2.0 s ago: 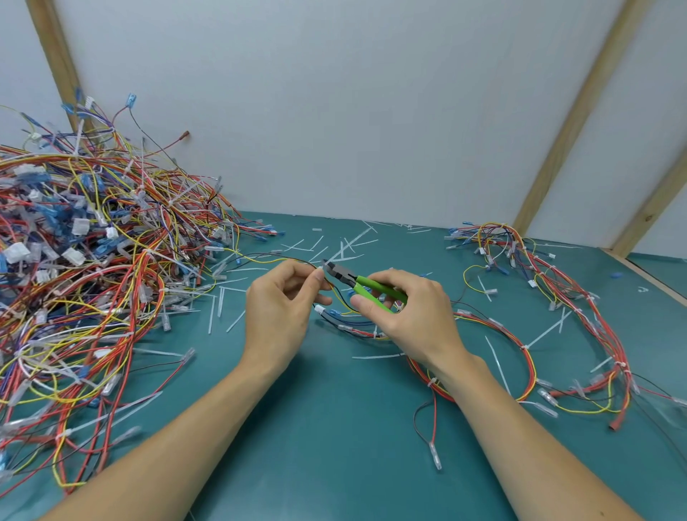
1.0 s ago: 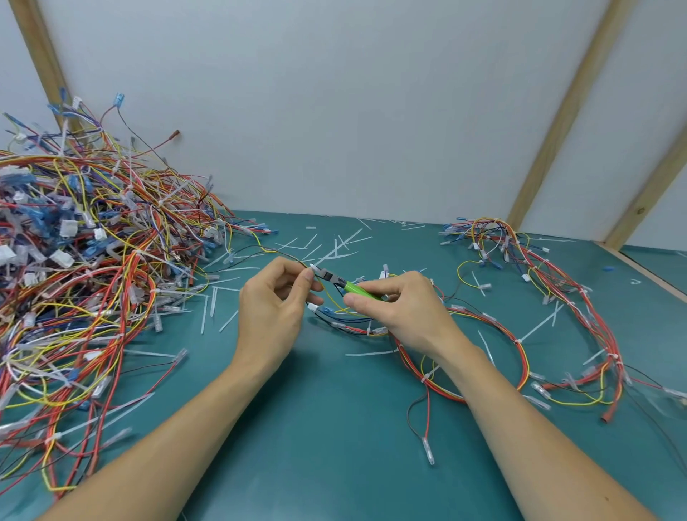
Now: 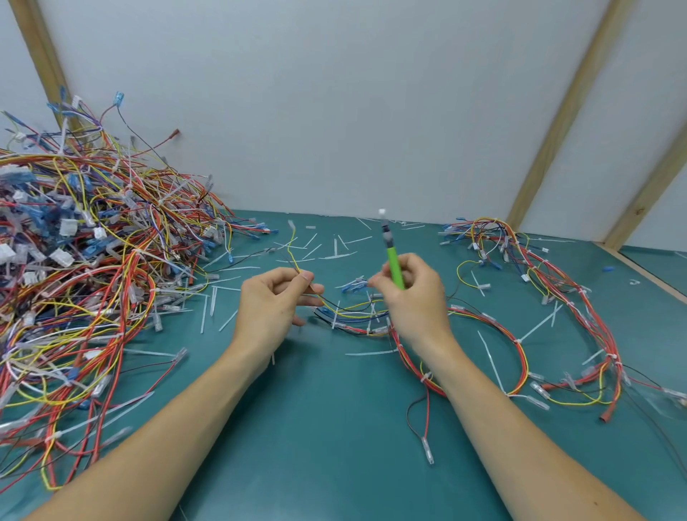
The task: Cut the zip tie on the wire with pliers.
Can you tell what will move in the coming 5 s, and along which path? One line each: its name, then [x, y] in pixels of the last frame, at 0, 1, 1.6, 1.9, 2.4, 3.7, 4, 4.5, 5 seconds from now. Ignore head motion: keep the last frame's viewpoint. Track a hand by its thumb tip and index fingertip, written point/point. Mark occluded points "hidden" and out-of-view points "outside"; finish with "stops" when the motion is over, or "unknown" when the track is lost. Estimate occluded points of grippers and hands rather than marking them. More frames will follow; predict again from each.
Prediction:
green-handled cutting pliers: [394, 263] [387, 280] [436, 252] [464, 266] [393, 267] [382, 270] [381, 264] [354, 287] [357, 282]
multicolored zip-tied wire harness: [406, 354] [392, 353] [416, 323] [428, 312] [405, 334] [375, 340] [370, 330] [360, 339] [361, 339]
left hand: [307, 272]/[312, 281] [293, 272]/[286, 249] [316, 271]/[315, 254] [339, 279]/[342, 287] [335, 264]/[318, 260] [341, 281]/[345, 279] [333, 276]/[338, 277] [304, 264]/[307, 270] [311, 266]/[312, 268]
right hand: [373, 279]/[382, 278] [369, 304]/[390, 299] [403, 268]/[416, 263] [432, 250]/[455, 253] [359, 300]/[374, 284] [343, 290]/[363, 282] [356, 266]/[363, 280] [342, 291]/[355, 287] [343, 286]/[355, 286]

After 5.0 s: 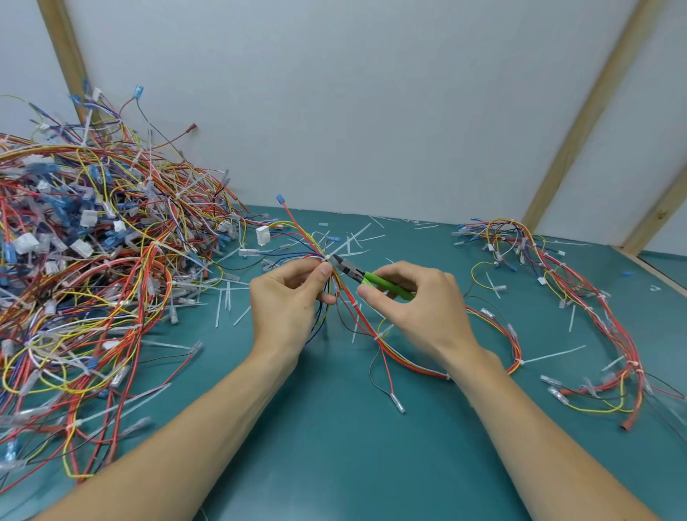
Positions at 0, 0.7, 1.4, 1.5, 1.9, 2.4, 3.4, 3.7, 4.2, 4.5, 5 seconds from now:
green-handled cutting pliers: [374, 280] [374, 278] [371, 282] [371, 283] [370, 287] [372, 284] [386, 289] [395, 284] [413, 276] [400, 273] [374, 290]
multicolored zip-tied wire harness: [377, 338] [378, 339] [376, 338] [376, 339] [375, 345] [374, 345] [362, 334] [361, 337] [375, 329] [362, 316] [354, 313]
left hand: [327, 263]/[329, 265] [327, 266]/[330, 268] [324, 266]/[328, 265] [326, 266]/[328, 266] [330, 266]/[334, 269] [330, 263]/[333, 268] [309, 249]/[322, 252] [312, 254]/[318, 261] [359, 287]/[354, 314] [345, 282]/[341, 293] [331, 274]/[330, 279]
right hand: [360, 284]/[371, 284] [361, 281]/[372, 281] [358, 284]/[367, 285] [359, 287]/[366, 289] [361, 289]/[366, 295] [361, 286]/[364, 290] [365, 309]/[369, 302] [360, 297]/[372, 287] [374, 279]/[393, 276] [391, 247]/[377, 268] [375, 267]/[357, 298]

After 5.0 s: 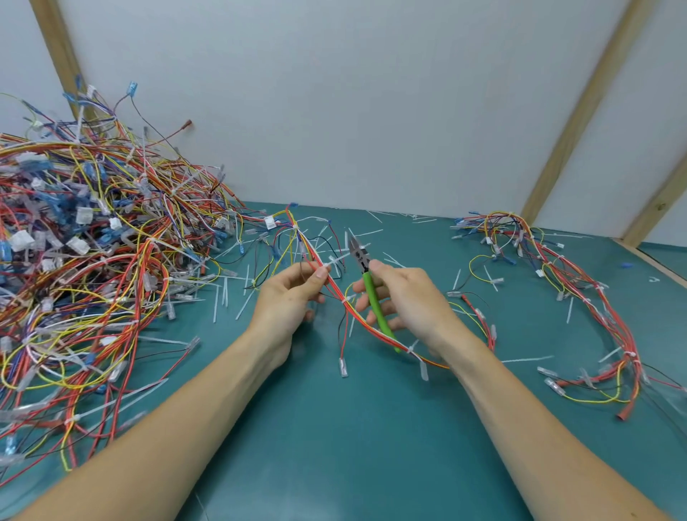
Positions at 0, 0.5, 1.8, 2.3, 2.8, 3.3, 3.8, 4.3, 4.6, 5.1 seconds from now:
green-handled cutting pliers: [370, 284] [379, 250] [363, 291] [362, 291] [360, 288] [383, 271] [378, 286] [379, 273] [376, 272] [388, 253]
left hand: [327, 268]/[327, 273] [320, 261]/[319, 272] [323, 264]/[324, 272] [321, 266]/[319, 273] [322, 266]/[321, 273] [319, 264]/[321, 273] [322, 262]/[323, 268] [344, 263]/[344, 292] [353, 281]/[348, 296] [327, 271]/[328, 276]
right hand: [371, 261]/[353, 292] [381, 241]/[367, 252] [359, 273]/[355, 296] [355, 276]/[357, 300] [353, 276]/[358, 302] [383, 249]/[371, 273] [358, 314]/[365, 295] [360, 301]/[369, 282] [360, 302]/[368, 281] [395, 240]/[375, 258]

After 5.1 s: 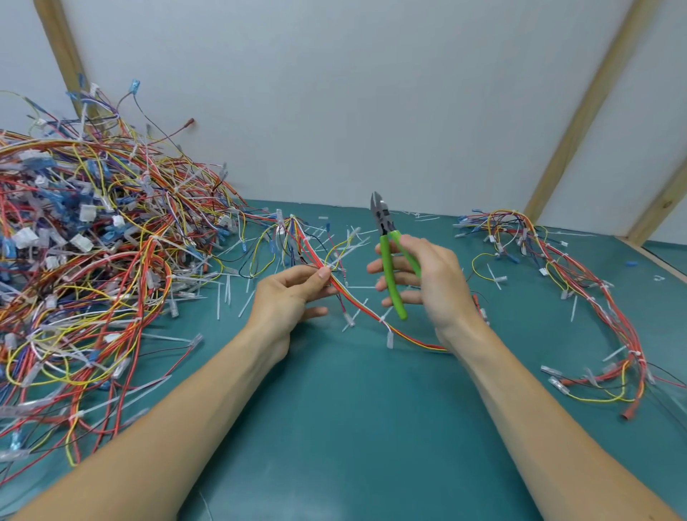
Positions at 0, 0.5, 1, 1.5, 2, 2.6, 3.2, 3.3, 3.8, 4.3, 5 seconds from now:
green-handled cutting pliers: [391, 251] [380, 281] [376, 292] [376, 293] [378, 293] [373, 289] [374, 292] [374, 291] [374, 289] [371, 292] [374, 295]
left hand: [330, 269]/[331, 274] [318, 259]/[320, 265] [325, 263]/[323, 266] [325, 262]/[324, 266] [324, 262]/[323, 266] [323, 259]/[323, 263] [325, 260]/[326, 266] [326, 259]/[326, 264] [332, 260]/[332, 268] [331, 267]/[334, 271] [336, 266]/[338, 273]
right hand: [398, 238]/[378, 256] [379, 266]/[366, 286] [373, 276]/[362, 299] [371, 278]/[363, 297] [372, 277]/[364, 294] [367, 278]/[369, 299] [369, 277]/[365, 297] [372, 277]/[362, 295] [374, 274]/[361, 290] [364, 275]/[366, 301] [362, 273]/[371, 299]

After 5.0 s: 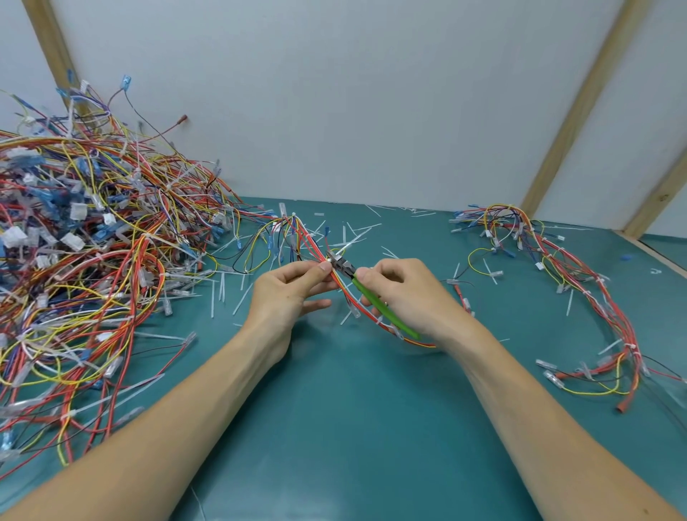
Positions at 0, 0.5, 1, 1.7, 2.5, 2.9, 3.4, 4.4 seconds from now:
green-handled cutting pliers: [368, 291] [366, 286] [391, 262] [372, 280] [381, 261] [381, 252] [367, 292] [365, 285]
multicolored zip-tied wire harness: [348, 295] [347, 294] [342, 295] [325, 285] [332, 262] [318, 261] [303, 255] [311, 252]
left hand: [329, 263]/[332, 269] [330, 264]/[331, 270] [325, 262]/[326, 264] [301, 245]/[302, 250] [344, 267]/[344, 286] [335, 272]/[331, 278] [313, 266]/[317, 271] [325, 270]/[327, 276]
right hand: [356, 268]/[365, 295] [354, 269]/[367, 295] [376, 238]/[376, 257] [356, 308]/[362, 295] [359, 287]/[370, 274] [365, 253]/[367, 265] [362, 274]/[357, 302] [359, 269]/[356, 293]

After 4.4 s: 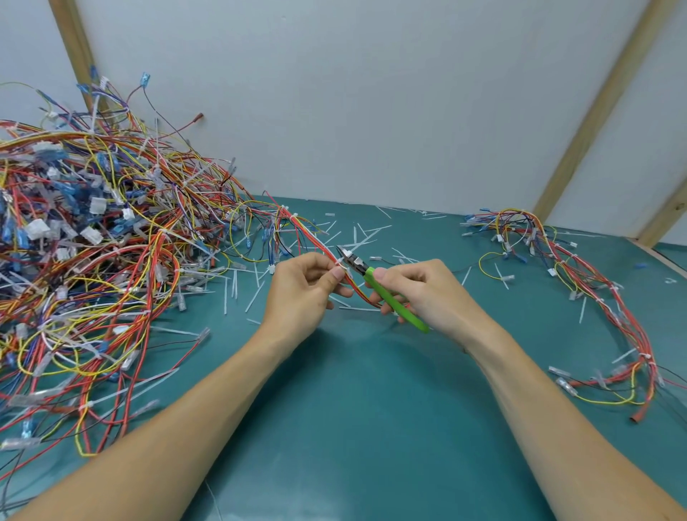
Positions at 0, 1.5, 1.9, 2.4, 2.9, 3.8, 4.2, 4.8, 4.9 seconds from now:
green-handled cutting pliers: [379, 286] [373, 282] [402, 269] [406, 268] [398, 261] [388, 287] [408, 275] [400, 289] [397, 290]
multicolored zip-tied wire harness: [325, 251] [322, 258] [322, 255] [314, 252] [323, 236] [296, 249] [297, 244] stops
left hand: [339, 270]/[340, 276] [335, 271]/[335, 280] [334, 266]/[335, 273] [300, 239]/[303, 245] [335, 238]/[349, 254] [329, 251]/[330, 256] [335, 261]/[337, 263] [344, 264]/[347, 270] [347, 266]/[349, 273]
right hand: [373, 270]/[369, 294] [365, 275]/[369, 299] [403, 245]/[387, 268] [406, 298]/[392, 277] [373, 273]/[382, 266] [383, 272]/[379, 293] [398, 262]/[395, 279] [391, 282]/[388, 290] [393, 280]/[385, 291]

